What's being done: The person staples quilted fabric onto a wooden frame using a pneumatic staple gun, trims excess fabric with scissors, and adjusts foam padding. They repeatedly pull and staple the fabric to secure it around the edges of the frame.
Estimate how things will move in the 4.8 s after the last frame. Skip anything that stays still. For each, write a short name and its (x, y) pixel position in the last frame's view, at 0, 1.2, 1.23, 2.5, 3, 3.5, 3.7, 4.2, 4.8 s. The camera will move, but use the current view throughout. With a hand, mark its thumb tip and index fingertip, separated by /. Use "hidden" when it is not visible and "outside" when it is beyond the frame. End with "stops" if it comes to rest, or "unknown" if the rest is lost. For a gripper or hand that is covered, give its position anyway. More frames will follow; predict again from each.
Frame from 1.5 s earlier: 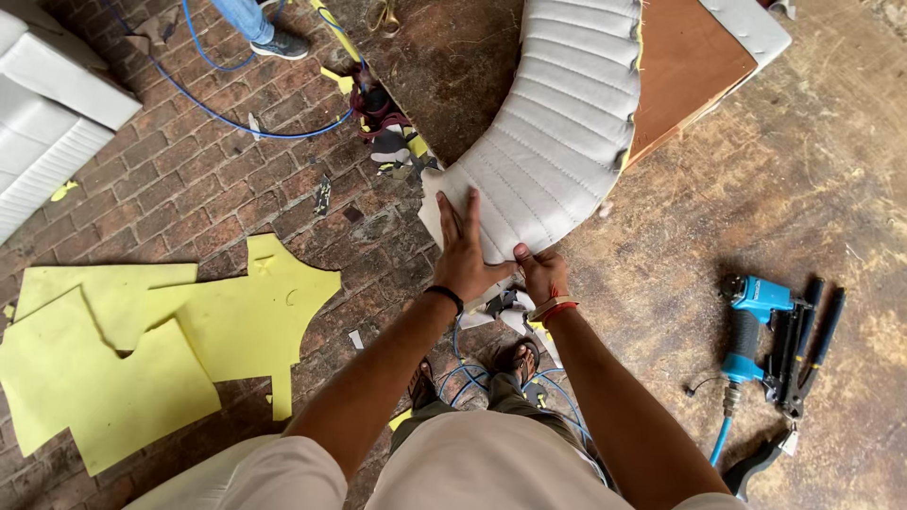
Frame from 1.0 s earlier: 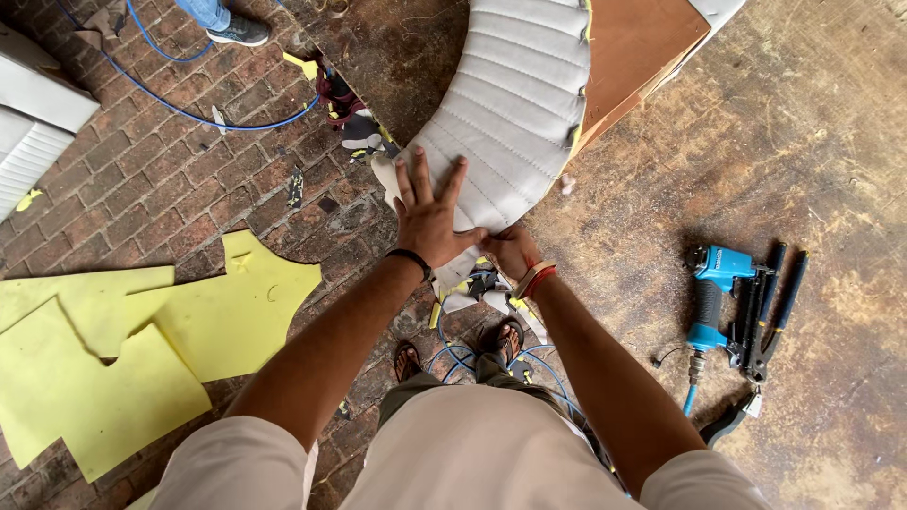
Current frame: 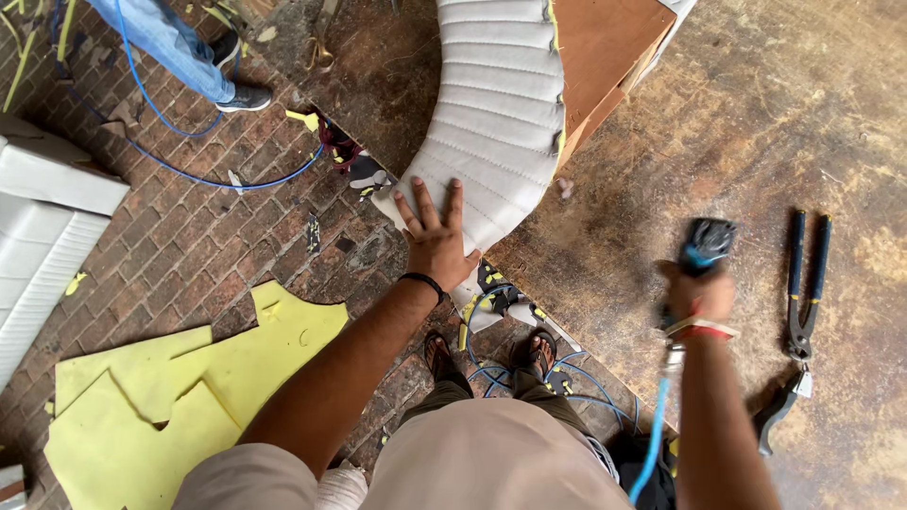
wooden frame with white quilted fabric: (524, 113) (512, 129) (511, 124) (516, 111) (512, 111) (525, 100) (525, 84) (528, 70) (509, 100)
blue pneumatic staple gun: (699, 269) (527, 293) (535, 289) (566, 247) (550, 257) (577, 244) (617, 248) (635, 254) (635, 254)
left hand: (476, 254)/(450, 179) (459, 272)/(442, 192) (462, 269)/(440, 195) (479, 240)/(468, 168) (455, 262)/(460, 175) (470, 256)/(468, 166) (477, 268)/(469, 190) (489, 275)/(480, 220) (461, 255)/(486, 200)
right hand: (658, 272)/(690, 262) (507, 304)/(508, 302) (512, 303)/(514, 306) (553, 248)/(530, 252) (535, 251)/(518, 264) (554, 231)/(546, 245) (590, 261)/(608, 248) (549, 273)/(560, 230) (519, 209)/(551, 179)

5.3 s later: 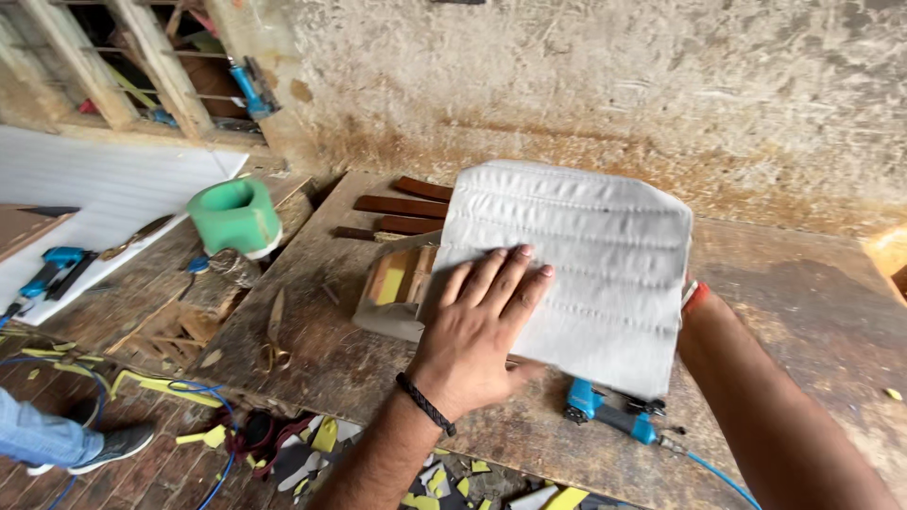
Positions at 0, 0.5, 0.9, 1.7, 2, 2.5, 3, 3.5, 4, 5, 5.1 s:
wooden frame with white quilted fabric: (539, 269) (529, 247) (515, 250) (509, 245) (510, 248) (508, 245) (509, 236) (508, 243) stops
yellow foam scrap: hidden hidden hidden hidden (489, 172) (479, 200) (518, 249) (501, 277) hidden hidden hidden
left hand: (530, 358)/(542, 264) (505, 253)/(536, 202) (471, 206)/(443, 184) (474, 167)/(472, 178) (475, 177)/(475, 186) (471, 168)/(465, 179) (530, 230)/(512, 219) (498, 152)/(498, 168) (500, 156)/(505, 172) (517, 147)/(510, 147) (521, 145)/(517, 146)
right hand: (606, 245)/(583, 229) (653, 214)/(661, 181) (535, 214)/(537, 196) (494, 161)/(491, 157) (524, 130)/(515, 136) (475, 175)/(489, 176) (509, 130)/(505, 135) (513, 169)/(515, 165) (519, 163)/(514, 168) (522, 129)/(520, 151) (535, 119)/(526, 137)

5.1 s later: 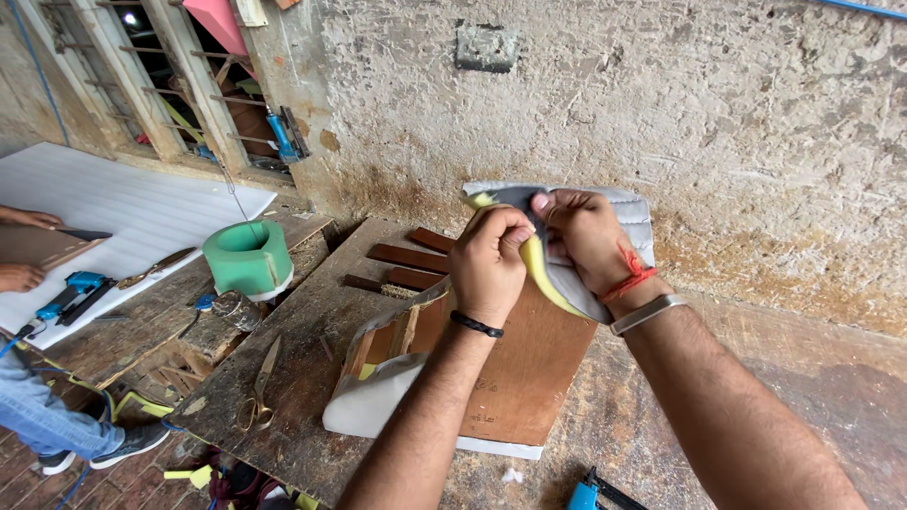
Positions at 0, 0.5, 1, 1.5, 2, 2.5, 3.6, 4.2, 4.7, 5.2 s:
wooden frame with white quilted fabric: (503, 326) (499, 322) (497, 310) (497, 323) (499, 325) (496, 317) (495, 307) stops
larger yellow foam scrap: (533, 258) (549, 256) (571, 318) (585, 304) (568, 329) (563, 340) outside stops
small yellow foam strip: hidden hidden hidden hidden hidden (613, 274) (642, 327) (686, 491) hidden hidden
left hand: (526, 223)/(521, 224) (556, 257)/(547, 243) (569, 337)/(555, 329) (563, 256)/(551, 249) (571, 247)/(574, 261) (571, 275)/(565, 288) (613, 314)/(616, 319) (638, 420)/(653, 437) (605, 344)/(574, 355) (617, 303)/(602, 315)
right hand: (545, 195)/(535, 212) (579, 182)/(551, 197) (598, 170)/(567, 184) (560, 254)/(567, 234) (583, 250)/(569, 247) (582, 231)/(572, 236) (596, 235)/(579, 240) (605, 234)/(586, 240) (606, 241)/(590, 247) (600, 237)/(582, 247)

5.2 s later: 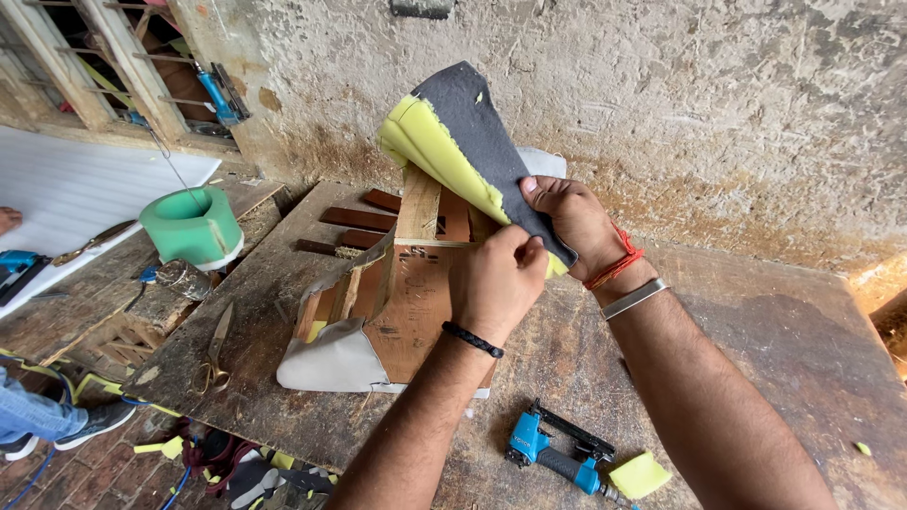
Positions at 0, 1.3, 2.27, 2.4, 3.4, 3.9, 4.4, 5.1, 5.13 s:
wooden frame with white quilted fabric: (432, 255) (430, 247) (429, 259) (433, 259) (449, 289) (459, 284) (450, 278) (453, 269) (453, 269)
small yellow foam bit: (554, 265) (547, 242) (549, 304) (544, 402) hidden hidden (498, 501) stops
left hand: (542, 244)/(530, 256) (548, 242)/(538, 238) (556, 281)/(548, 287) (566, 363)/(554, 362) (445, 236)/(455, 232) (450, 271)/(453, 265) (437, 265)/(437, 274) (465, 245)/(482, 203) (463, 244)/(482, 203)
right hand: (526, 181)/(510, 193) (527, 164)/(506, 171) (520, 177)/(508, 190) (519, 174)/(509, 186) (509, 286)/(519, 253) (528, 271)/(529, 263) (480, 289)/(457, 272) (486, 267)/(463, 253) (489, 270)/(464, 255)

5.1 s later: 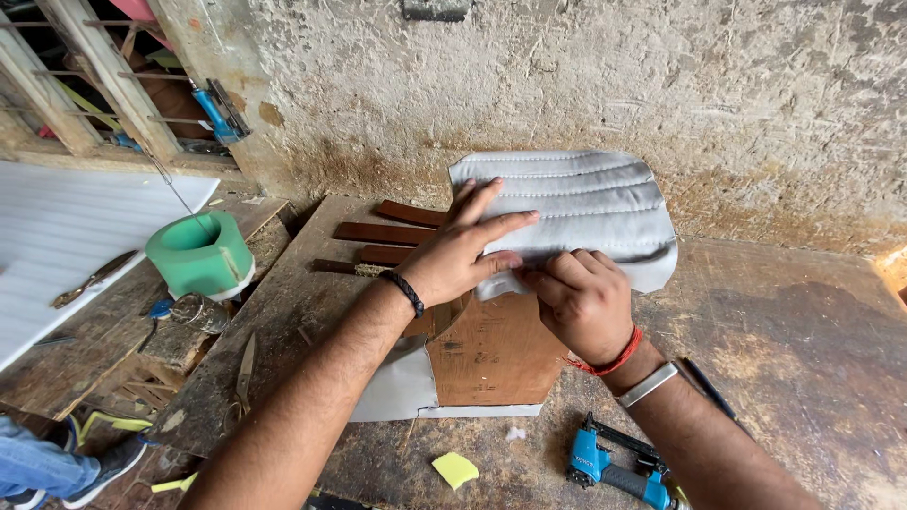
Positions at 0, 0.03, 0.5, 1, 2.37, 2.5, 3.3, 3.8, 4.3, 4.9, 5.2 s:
wooden frame with white quilted fabric: (507, 290) (506, 290) (503, 285) (506, 281) (514, 283) (507, 282) (509, 278) (490, 280) (498, 278) (503, 280) (494, 285)
blue pneumatic staple gun: (618, 463) (618, 463) (611, 455) (556, 414) (629, 451) (629, 451) (629, 451) (629, 451) (622, 443) (633, 348) (599, 357)
left hand: (515, 263)/(531, 218) (513, 262)/(531, 218) (494, 267)/(528, 209) (487, 275)/(529, 206) (497, 304)/(493, 221) (500, 298)/(489, 220) (578, 267)/(598, 224) (582, 255)/(579, 240) (590, 243)/(589, 219) (603, 250)/(603, 229) (609, 260)/(610, 235)
right hand: (545, 287)/(522, 275) (547, 289)/(522, 276) (600, 496)/(617, 448) (538, 449)/(557, 450) (596, 359)/(587, 345) (606, 291)/(590, 291) (605, 280)/(590, 290) (571, 356)/(578, 373) (589, 447)/(605, 437) (589, 378)/(598, 328) (557, 376)/(557, 318)

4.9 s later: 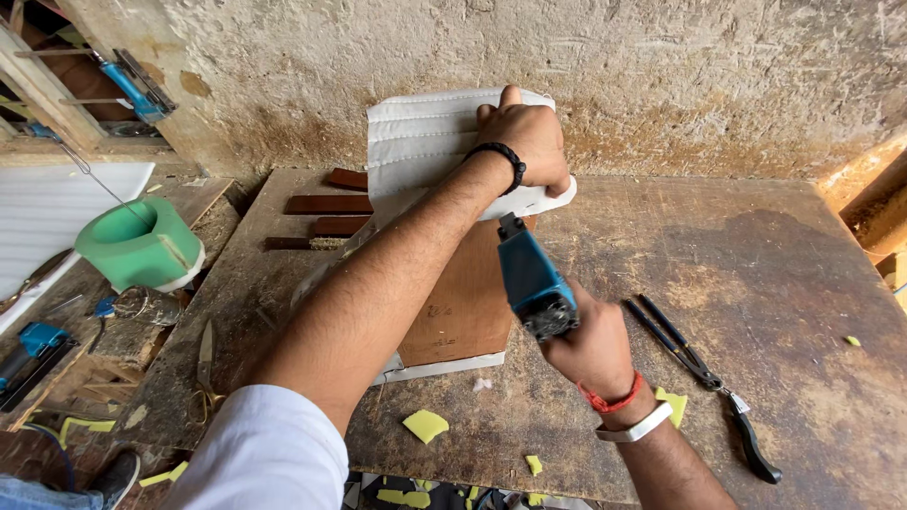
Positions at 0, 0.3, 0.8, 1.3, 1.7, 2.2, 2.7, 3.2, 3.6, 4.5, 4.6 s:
wooden frame with white quilted fabric: (451, 238) (442, 244) (451, 245) (454, 258) (435, 290) (450, 298) (436, 297) (433, 307) stops
blue pneumatic staple gun: (539, 288) (488, 300) (565, 361) (609, 365) (609, 365) (609, 365) (609, 365) (609, 365) (609, 365) (544, 385) (543, 383)
left hand: (547, 197)/(546, 176) (552, 207)/(552, 181) (553, 124)/(551, 102) (553, 281)/(511, 211) (452, 335)/(456, 250) (500, 300)/(470, 211) (467, 287)/(473, 231) (488, 213)/(483, 212) (494, 234)/(478, 231) (485, 255)/(426, 190) (481, 257)/(424, 191)
right hand: (541, 325)/(547, 275) (509, 326)/(504, 270) (554, 390)/(564, 366) (554, 315)/(540, 290) (453, 238)/(452, 184) (477, 266)/(479, 200) (482, 226)/(468, 256) (475, 240)/(471, 268) (494, 243)/(486, 270) (541, 413)/(537, 379) (544, 406)/(543, 370)

